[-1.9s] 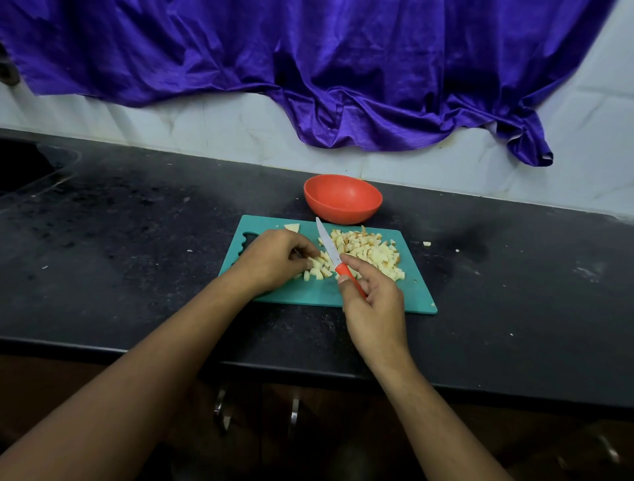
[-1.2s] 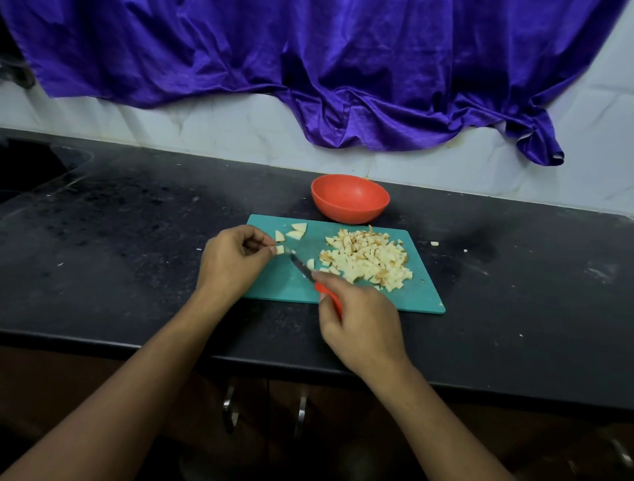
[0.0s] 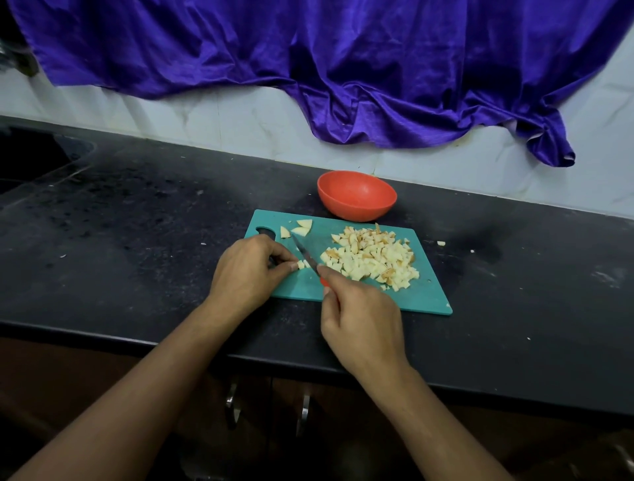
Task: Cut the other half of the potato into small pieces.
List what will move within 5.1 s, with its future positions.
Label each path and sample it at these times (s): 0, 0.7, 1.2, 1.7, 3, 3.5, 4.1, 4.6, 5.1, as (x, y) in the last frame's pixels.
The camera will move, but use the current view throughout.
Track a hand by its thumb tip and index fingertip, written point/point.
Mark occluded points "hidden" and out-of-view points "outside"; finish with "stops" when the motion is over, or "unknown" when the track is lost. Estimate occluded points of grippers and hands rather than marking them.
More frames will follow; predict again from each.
red-handled knife: (320, 275) (342, 266) (351, 263) (350, 264) (322, 276) (325, 276) (313, 271) (313, 271) (313, 278)
small potato wedge: (305, 223) (305, 223) (306, 222) hidden (301, 270) stops
left hand: (298, 261)/(297, 256) (303, 258)/(298, 260) (306, 224)/(310, 212) (313, 227)/(314, 223) (291, 267)/(299, 263) (302, 267)/(298, 260) stops
right hand: (325, 286)/(317, 257) (345, 276)/(340, 249) (352, 272)/(352, 249) (351, 273)/(351, 249) (326, 287)/(319, 255) (325, 285)/(318, 255) (322, 290)/(314, 256) stops

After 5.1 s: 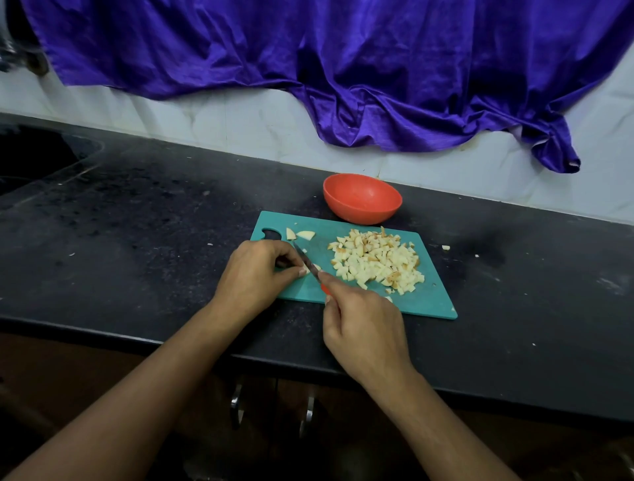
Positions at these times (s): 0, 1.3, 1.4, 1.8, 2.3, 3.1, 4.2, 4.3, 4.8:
red-handled knife: (320, 281) (344, 273) (344, 273) (335, 279) (325, 273) (320, 275) (353, 269) (353, 270) (348, 272)
pair of potato wedges: (300, 235) (300, 235) (300, 235) (300, 235) (300, 235) (300, 235) (314, 238) (315, 242) (311, 266)
left hand: (304, 268)/(304, 264) (310, 270)/(323, 262) (311, 270)/(322, 262) (315, 261)/(317, 256) (314, 261)/(316, 258) (308, 264)/(312, 262) (314, 238)/(313, 236) (317, 240)/(315, 239) (311, 264)/(310, 262)
right hand: (325, 294)/(316, 261) (346, 283)/(344, 255) (346, 283)/(344, 254) (337, 289)/(333, 256) (330, 294)/(324, 259) (330, 296)/(321, 263) (357, 280)/(357, 256) (356, 278)/(357, 255) (350, 282)/(350, 254)

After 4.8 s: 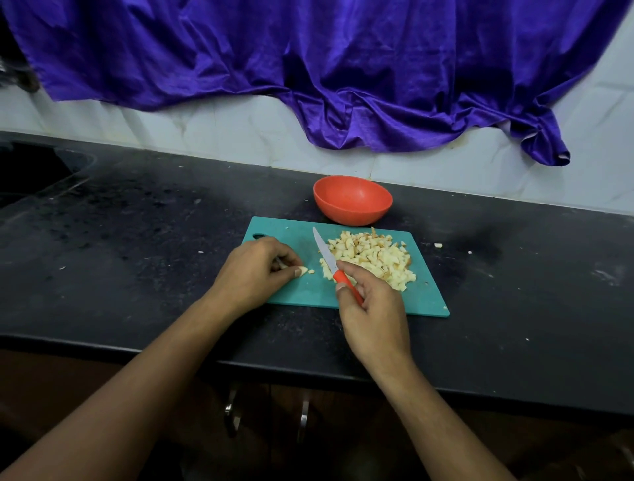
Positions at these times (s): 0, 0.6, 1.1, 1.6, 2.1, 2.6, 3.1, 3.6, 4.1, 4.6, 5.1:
red-handled knife: (338, 274) (319, 282) (322, 282) (324, 280) (323, 281) (307, 275) (303, 274) (307, 278) (300, 275) (301, 280) (292, 274)
left hand: (302, 268)/(301, 265) (276, 267)/(292, 259) (281, 265)/(286, 256) (287, 261)/(291, 263) (298, 269)/(300, 263) (298, 269)/(297, 267) (295, 269)/(295, 266) (291, 269)/(293, 268) (292, 270)/(292, 267) (288, 269)/(289, 269) (284, 268)/(288, 269)
right hand: (339, 284)/(339, 256) (322, 292)/(317, 261) (324, 289)/(320, 260) (326, 288)/(324, 258) (325, 288)/(325, 258) (310, 289)/(305, 257) (312, 292)/(303, 260) (311, 286)/(304, 256) (309, 296)/(298, 263) (302, 287)/(296, 256) (301, 292)/(294, 258)

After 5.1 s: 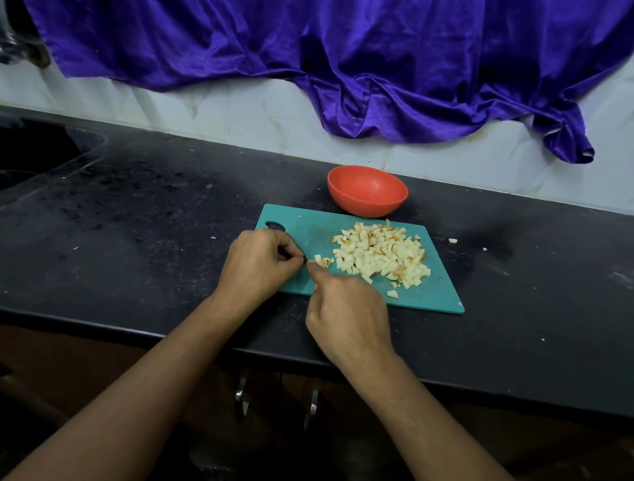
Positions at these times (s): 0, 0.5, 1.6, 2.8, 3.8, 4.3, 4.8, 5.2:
red-handled knife: (307, 264) (332, 267) (352, 274) (369, 265) (329, 269) (345, 270) (333, 277) (358, 284)
left hand: (297, 258)/(302, 259) (294, 253)/(300, 247) (282, 248)/(292, 242) (328, 239)/(332, 235) (314, 257)/(314, 255) (311, 254)/(311, 254) (283, 242)/(295, 237) (292, 243)/(301, 241)
right hand: (316, 283)/(309, 248) (336, 275)/(330, 245) (356, 282)/(348, 257) (374, 274)/(371, 250) (331, 278)/(325, 245) (349, 277)/(344, 249) (344, 289)/(331, 262) (370, 295)/(356, 270)

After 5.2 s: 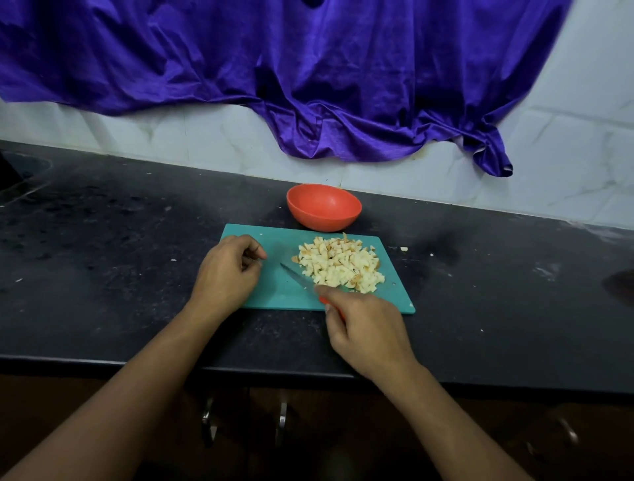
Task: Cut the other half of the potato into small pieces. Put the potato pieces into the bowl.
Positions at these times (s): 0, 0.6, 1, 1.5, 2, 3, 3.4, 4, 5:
red-handled knife: (318, 295) (353, 272) (344, 270) (424, 286) (423, 296) stops
diced potato pieces: (340, 263) (340, 263) (340, 263) (340, 263) (340, 263) (340, 262) (341, 257) (340, 240) (339, 265)
left hand: (254, 260)/(262, 257) (272, 263)/(277, 259) (337, 253)/(333, 270) (315, 247)/(317, 245) (314, 262)/(308, 247) (331, 290)/(305, 246) (333, 276)/(333, 244) (334, 256)/(337, 239) (318, 191)/(322, 186)
right hand: (329, 303)/(315, 281) (360, 278)/(352, 262) (353, 280)/(346, 261) (434, 289)/(429, 285) (430, 284)/(427, 285) (359, 292)/(361, 246) (353, 285)/(341, 241) (351, 259)/(340, 241) (360, 188)/(351, 186)

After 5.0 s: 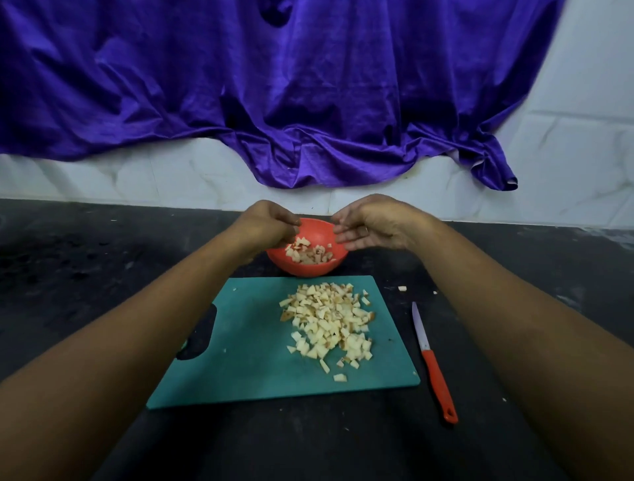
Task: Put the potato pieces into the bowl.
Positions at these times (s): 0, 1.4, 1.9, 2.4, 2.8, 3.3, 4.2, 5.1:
diced potato pieces: (327, 320) (324, 291) (324, 258) (327, 322) (327, 322) (330, 316) (327, 297) (319, 220)
left hand: (296, 235)/(300, 228) (317, 312)/(322, 287) (315, 275)/(316, 258) (298, 228)/(308, 224) (297, 234)/(300, 230) (313, 328)/(303, 288) (315, 327)/(322, 292) (310, 239)/(314, 224)
right hand: (343, 228)/(334, 225) (333, 313)/(323, 293) (330, 276)/(324, 268) (313, 220)/(311, 221) (339, 240)/(336, 238) (354, 338)/(344, 285) (335, 330)/(326, 299) (326, 240)/(320, 231)

